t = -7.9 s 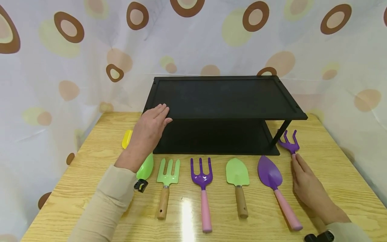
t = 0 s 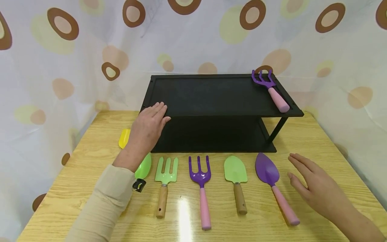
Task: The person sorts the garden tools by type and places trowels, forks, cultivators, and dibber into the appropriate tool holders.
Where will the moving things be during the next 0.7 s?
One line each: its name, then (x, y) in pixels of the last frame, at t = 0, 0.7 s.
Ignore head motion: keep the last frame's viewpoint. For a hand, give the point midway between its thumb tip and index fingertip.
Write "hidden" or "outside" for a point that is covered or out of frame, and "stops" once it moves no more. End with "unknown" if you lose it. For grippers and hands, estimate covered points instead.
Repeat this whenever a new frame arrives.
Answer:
right hand: (288, 164) (277, 186)

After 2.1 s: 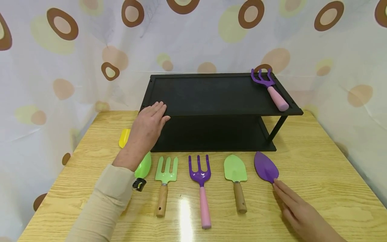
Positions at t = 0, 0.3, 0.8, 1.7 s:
purple trowel with pink handle: (275, 184) (275, 183) (274, 178) (272, 156)
right hand: (277, 192) (278, 192) (276, 186) (274, 162)

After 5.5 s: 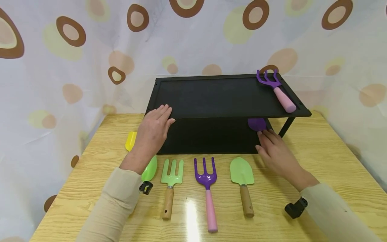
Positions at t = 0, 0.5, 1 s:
right hand: (259, 139) (264, 150) (262, 162)

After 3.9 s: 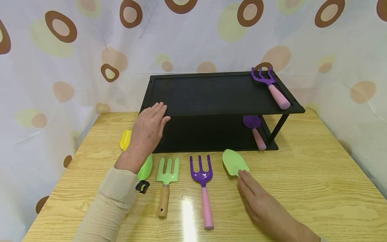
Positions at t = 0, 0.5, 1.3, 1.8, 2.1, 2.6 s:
light green trowel with wooden handle: (242, 176) (243, 168) (245, 153) (240, 147) (237, 143) (234, 138)
right hand: (244, 185) (244, 176) (247, 162) (242, 154) (237, 149) (232, 143)

